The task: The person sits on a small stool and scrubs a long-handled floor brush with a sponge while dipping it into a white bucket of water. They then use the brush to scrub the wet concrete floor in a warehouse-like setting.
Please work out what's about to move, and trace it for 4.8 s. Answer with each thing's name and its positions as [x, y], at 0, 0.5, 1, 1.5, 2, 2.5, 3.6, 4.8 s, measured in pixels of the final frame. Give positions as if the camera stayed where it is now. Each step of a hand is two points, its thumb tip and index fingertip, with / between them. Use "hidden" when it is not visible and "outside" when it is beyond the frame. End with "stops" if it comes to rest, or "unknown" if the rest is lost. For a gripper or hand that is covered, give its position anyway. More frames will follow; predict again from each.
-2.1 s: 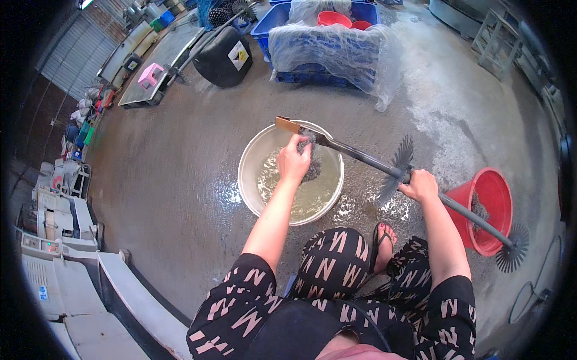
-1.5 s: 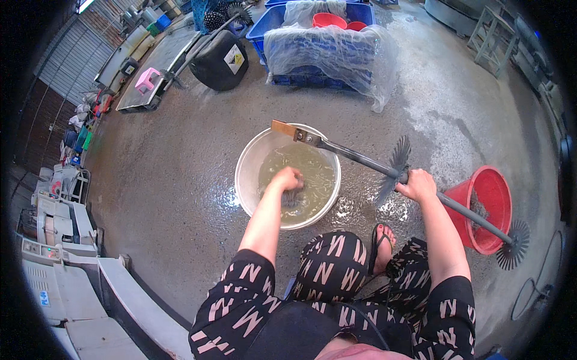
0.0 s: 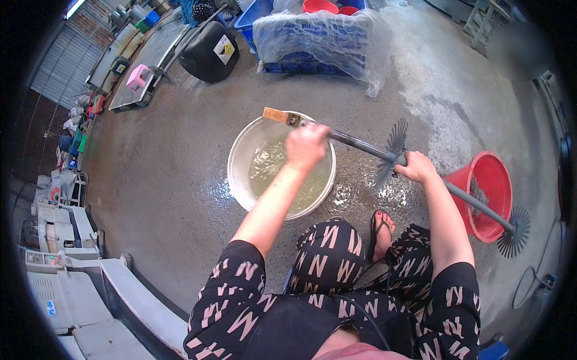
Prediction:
gray steel wool scrubber: [320, 140] [307, 133] [285, 187] [275, 138] [280, 160] [283, 129] [290, 129] [282, 161]
left hand: [324, 138]/[325, 131] [314, 142]/[311, 136] [293, 179]/[297, 171] [274, 130]/[267, 125] [282, 147]/[277, 140] [283, 111]/[278, 108] [291, 113]/[288, 108] [287, 144]/[286, 140]

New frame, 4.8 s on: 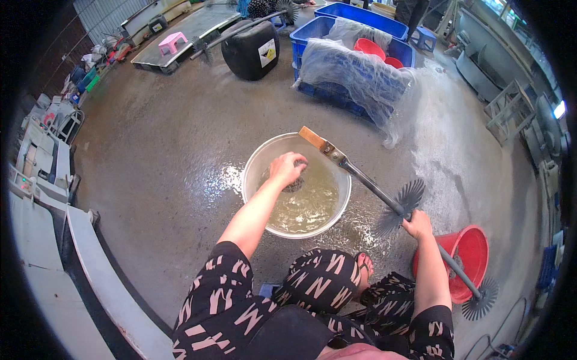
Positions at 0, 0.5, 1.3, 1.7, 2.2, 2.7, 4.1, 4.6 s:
gray steel wool scrubber: [294, 179] [298, 172] [308, 168] [288, 191] [311, 161] [309, 165] [327, 166] [314, 152]
left hand: [304, 165]/[304, 160] [313, 161]/[310, 153] [317, 154]/[314, 150] [297, 182]/[293, 174] [324, 148]/[318, 139] [319, 154]/[313, 145] [330, 149]/[327, 141] [318, 136]/[313, 128]

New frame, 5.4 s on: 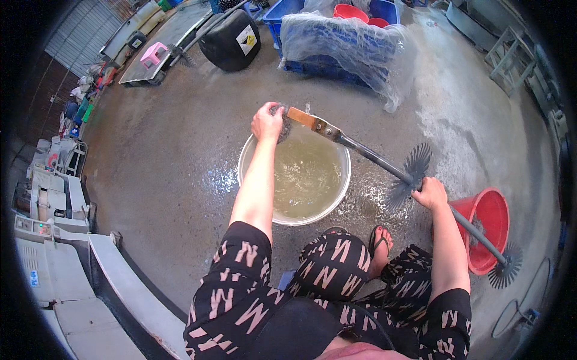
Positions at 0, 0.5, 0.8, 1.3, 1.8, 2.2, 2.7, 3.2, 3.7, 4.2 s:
gray steel wool scrubber: [282, 126] [289, 151] [281, 182] [319, 149] [314, 144] [330, 155] [315, 139] [312, 142] [298, 177] [313, 139]
left hand: [283, 109]/[278, 108] [294, 135]/[290, 129] [289, 171]/[288, 163] [322, 141]/[321, 133] [315, 134]/[315, 127] [337, 153]/[340, 147] [319, 120]/[317, 112] [315, 123]/[312, 116] [308, 167]/[310, 158] [322, 125]/[317, 115]
right hand: [410, 194]/[424, 192] [415, 199]/[426, 192] [417, 200]/[421, 189] [419, 199]/[419, 191] [417, 195]/[418, 185] [415, 198]/[418, 186] [416, 197]/[419, 184] [417, 196]/[420, 184] [423, 196]/[425, 186] [421, 192]/[423, 183]

